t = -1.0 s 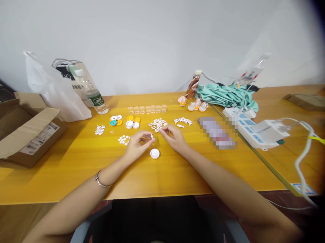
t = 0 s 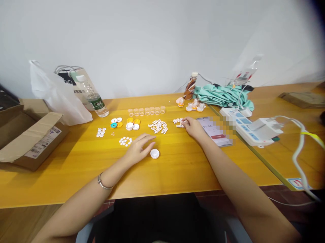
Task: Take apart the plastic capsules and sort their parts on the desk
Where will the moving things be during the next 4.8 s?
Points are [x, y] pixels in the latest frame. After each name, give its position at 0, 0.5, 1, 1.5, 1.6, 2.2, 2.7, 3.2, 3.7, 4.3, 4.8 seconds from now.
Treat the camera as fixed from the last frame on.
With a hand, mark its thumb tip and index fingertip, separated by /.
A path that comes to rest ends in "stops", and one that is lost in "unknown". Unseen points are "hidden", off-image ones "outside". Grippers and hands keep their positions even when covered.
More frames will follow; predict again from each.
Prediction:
white round plastic cap: [155, 154] [155, 153] [154, 150] [131, 126] [134, 126] [136, 125] [136, 122] stops
left hand: [153, 144]/[157, 138] [156, 160]/[159, 147] [155, 156]/[155, 149] [138, 129]/[136, 124] [137, 128]/[135, 124] [136, 127]/[134, 122] [134, 124]/[135, 124] [140, 126]/[142, 125] [155, 151]/[155, 150] stops
right hand: [182, 122]/[181, 122] [173, 127]/[174, 125] [154, 158]/[156, 149] [155, 157]/[155, 149] [155, 157]/[155, 149] [157, 157]/[155, 148] [156, 155]/[156, 148] [156, 155]/[156, 148] [155, 155]/[158, 147] stops

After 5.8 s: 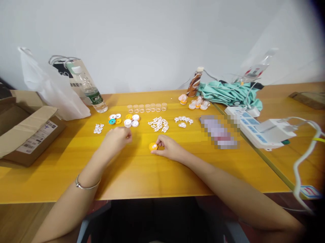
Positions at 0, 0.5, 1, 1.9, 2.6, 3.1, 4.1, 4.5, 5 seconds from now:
small white plastic insert: [141, 142] [129, 138] hidden hidden hidden hidden hidden hidden hidden
small white plastic insert: [154, 146] [155, 146] [154, 146] [155, 146] hidden hidden [127, 138] [129, 138] hidden
left hand: [131, 137]/[131, 140] [127, 137]/[124, 140] [136, 133]/[138, 134] [155, 146]/[153, 147] [155, 146]/[154, 147] [154, 145]/[152, 148] [124, 137]/[123, 141] [128, 138]/[126, 141] [153, 146]/[151, 146]

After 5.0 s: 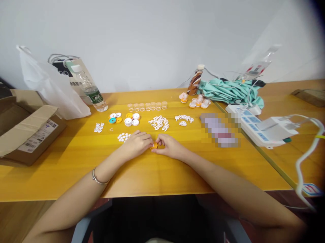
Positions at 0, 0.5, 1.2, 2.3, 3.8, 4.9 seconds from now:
left hand: [153, 144]/[151, 144] [152, 146]/[150, 146] [152, 146]/[152, 146] [152, 141]/[151, 142] [108, 127]/[108, 128] [111, 128]/[109, 129]

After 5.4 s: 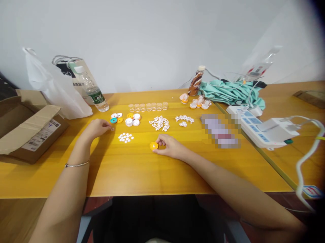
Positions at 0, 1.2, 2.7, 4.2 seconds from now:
orange plastic disc: [154, 146] [120, 114] [129, 116] [129, 116]
small white plastic wheel: hidden [154, 146] hidden [94, 124]
clear plastic capsule dome: [194, 102] [194, 102] [194, 102] [163, 134]
white capsule base with inner parts: [193, 105] [193, 105] [193, 105] [161, 139]
left hand: [110, 128]/[111, 129] [121, 119]/[122, 118] [154, 147]/[159, 148] [95, 124]/[94, 123]
right hand: [154, 151]/[158, 146] [156, 140]/[156, 133] [180, 116]/[179, 115] [163, 137]/[163, 130]

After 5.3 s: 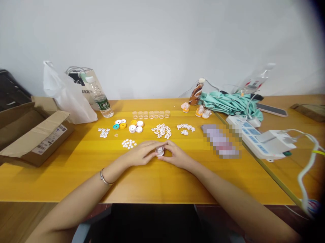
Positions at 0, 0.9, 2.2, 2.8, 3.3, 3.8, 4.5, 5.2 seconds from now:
left hand: [158, 154]/[167, 144] [158, 151]/[164, 146] [160, 155]/[164, 139] [159, 157]/[166, 141] [161, 160]/[163, 138] [161, 157]/[164, 141] [162, 160]/[164, 145] [162, 155]/[159, 148]

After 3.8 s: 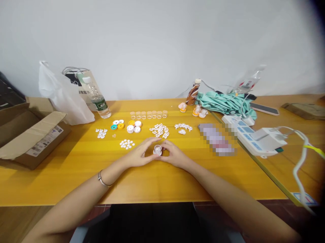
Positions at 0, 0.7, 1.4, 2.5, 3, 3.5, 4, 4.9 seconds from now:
clear plastic capsule dome: [158, 148] [158, 149] [156, 149] [158, 143] [176, 111] [169, 113] stops
left hand: [159, 156]/[162, 140] [160, 159]/[162, 144] [160, 154]/[157, 148] [159, 152]/[154, 141] [155, 151]/[156, 140] [156, 162]/[160, 144] [156, 158]/[159, 148] [158, 154]/[160, 153]
right hand: [156, 158]/[157, 152] [156, 159]/[158, 153] [156, 159]/[158, 152] [159, 149]/[155, 140] [175, 112]/[177, 109] [169, 115]/[172, 108] [160, 152]/[161, 143] [158, 158]/[160, 153]

